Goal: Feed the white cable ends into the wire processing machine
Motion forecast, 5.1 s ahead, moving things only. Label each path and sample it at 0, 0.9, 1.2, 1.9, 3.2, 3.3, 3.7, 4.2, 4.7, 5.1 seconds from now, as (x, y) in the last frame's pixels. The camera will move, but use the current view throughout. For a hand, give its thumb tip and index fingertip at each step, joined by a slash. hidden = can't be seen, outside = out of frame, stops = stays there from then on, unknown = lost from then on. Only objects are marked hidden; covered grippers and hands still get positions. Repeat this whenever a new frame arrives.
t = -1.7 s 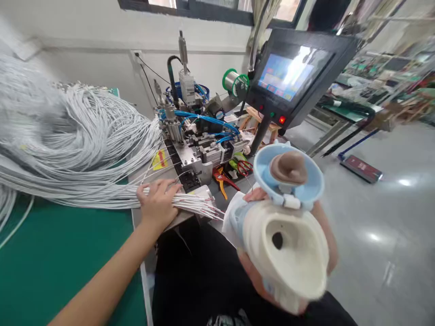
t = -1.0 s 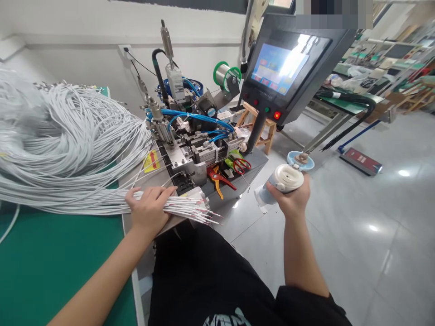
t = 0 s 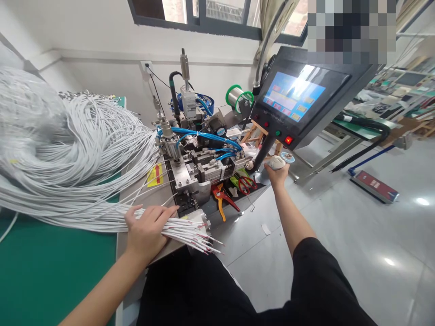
bundle of white cables: (136, 220) (130, 221) (132, 226) (126, 226) (134, 218) (135, 219) (132, 220) (132, 222) (135, 221) (136, 220)
single white cable: hidden hidden hidden hidden hidden hidden (195, 223) (190, 212) (189, 208) (189, 202)
left hand: (171, 213)/(177, 207) (171, 216)/(177, 207) (168, 219)/(179, 206) (160, 217)/(174, 204) (169, 217)/(178, 209) (168, 217)/(177, 210) (172, 212)/(178, 203) (168, 220)/(179, 212) (171, 216)/(181, 211) (168, 216)/(181, 206)
right hand: (266, 164)/(280, 162) (254, 198)/(252, 196) (189, 231)/(191, 232) (204, 196)/(208, 201) (198, 197)/(203, 203) (198, 197)/(203, 203) (206, 217)/(207, 221) (203, 209)/(205, 211) (197, 197)/(200, 202) (201, 194)/(203, 199)

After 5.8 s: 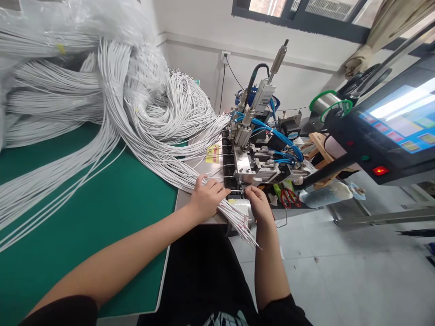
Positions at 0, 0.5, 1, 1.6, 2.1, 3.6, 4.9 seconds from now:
single white cable: hidden hidden (238, 213) (241, 197) (240, 197) hidden hidden
single white cable: hidden hidden hidden hidden hidden (238, 207) (238, 191)
right hand: (245, 189)/(248, 197) (257, 211)/(254, 213) (247, 218)/(245, 219) (254, 196)/(254, 200) (251, 190)/(251, 194) (249, 212)/(248, 216) (246, 190)/(248, 196)

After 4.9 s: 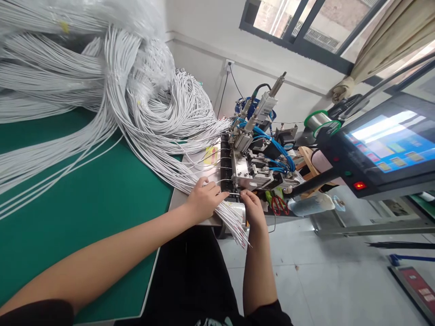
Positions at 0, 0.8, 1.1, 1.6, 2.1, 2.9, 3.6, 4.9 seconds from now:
single white cable: hidden hidden (237, 215) (236, 210) (236, 196) (232, 195) hidden hidden
single white cable: hidden hidden hidden hidden hidden hidden (232, 213) (235, 199)
right hand: (241, 193)/(242, 200) (242, 221)/(242, 218) (248, 220)/(245, 217) (245, 217)/(243, 218) (245, 190)/(243, 194) (241, 193)/(241, 200) (239, 220)/(238, 226) (248, 194)/(246, 199)

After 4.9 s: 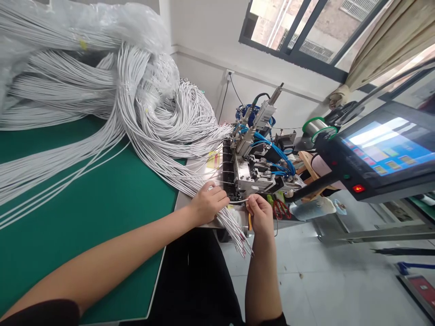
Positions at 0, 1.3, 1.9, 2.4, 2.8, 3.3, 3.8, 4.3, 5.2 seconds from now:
single white cable: hidden hidden (229, 206) (238, 197) (237, 204) (236, 198) hidden hidden hidden
single white cable: hidden hidden hidden hidden hidden hidden hidden (236, 210) (243, 202)
right hand: (250, 197)/(248, 202) (248, 200)/(247, 204) (234, 210)/(232, 211) (254, 196)/(251, 199) (247, 195)/(245, 200) (244, 196)/(247, 204) (252, 204)/(251, 209) (246, 212)/(246, 218) unknown

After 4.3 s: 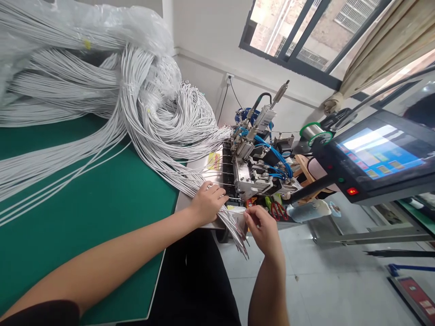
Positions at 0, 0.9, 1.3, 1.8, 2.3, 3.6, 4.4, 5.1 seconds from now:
single white cable: (236, 211) (242, 203) (243, 208) (238, 200) (235, 199) hidden hidden hidden
single white cable: hidden hidden hidden hidden hidden (242, 197) (234, 197) (233, 198)
left hand: (219, 203)/(228, 198) (228, 202)/(228, 202) (227, 206)/(235, 205) (219, 203)/(230, 200) (219, 201)/(227, 199) (221, 203)/(238, 198) (218, 199)/(226, 198) (220, 201)/(226, 200)

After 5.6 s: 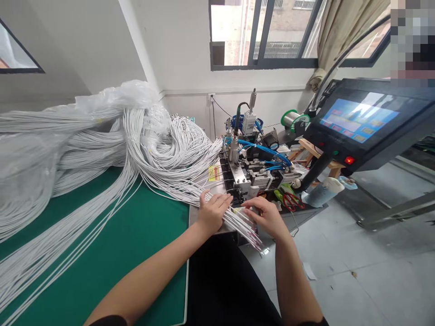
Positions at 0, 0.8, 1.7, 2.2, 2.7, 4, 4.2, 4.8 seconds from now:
single white cable: (237, 209) (239, 201) (242, 202) (241, 199) (239, 201) hidden hidden hidden
left hand: (225, 204)/(234, 198) (229, 203)/(228, 209) (226, 206)/(234, 204) stops
right hand: (245, 208)/(243, 207) (249, 195)/(245, 196) (249, 200)/(247, 200) (247, 198)/(251, 204) (248, 198)/(252, 206) (251, 196)/(248, 195) (251, 196)/(248, 197) (248, 198)/(251, 203)

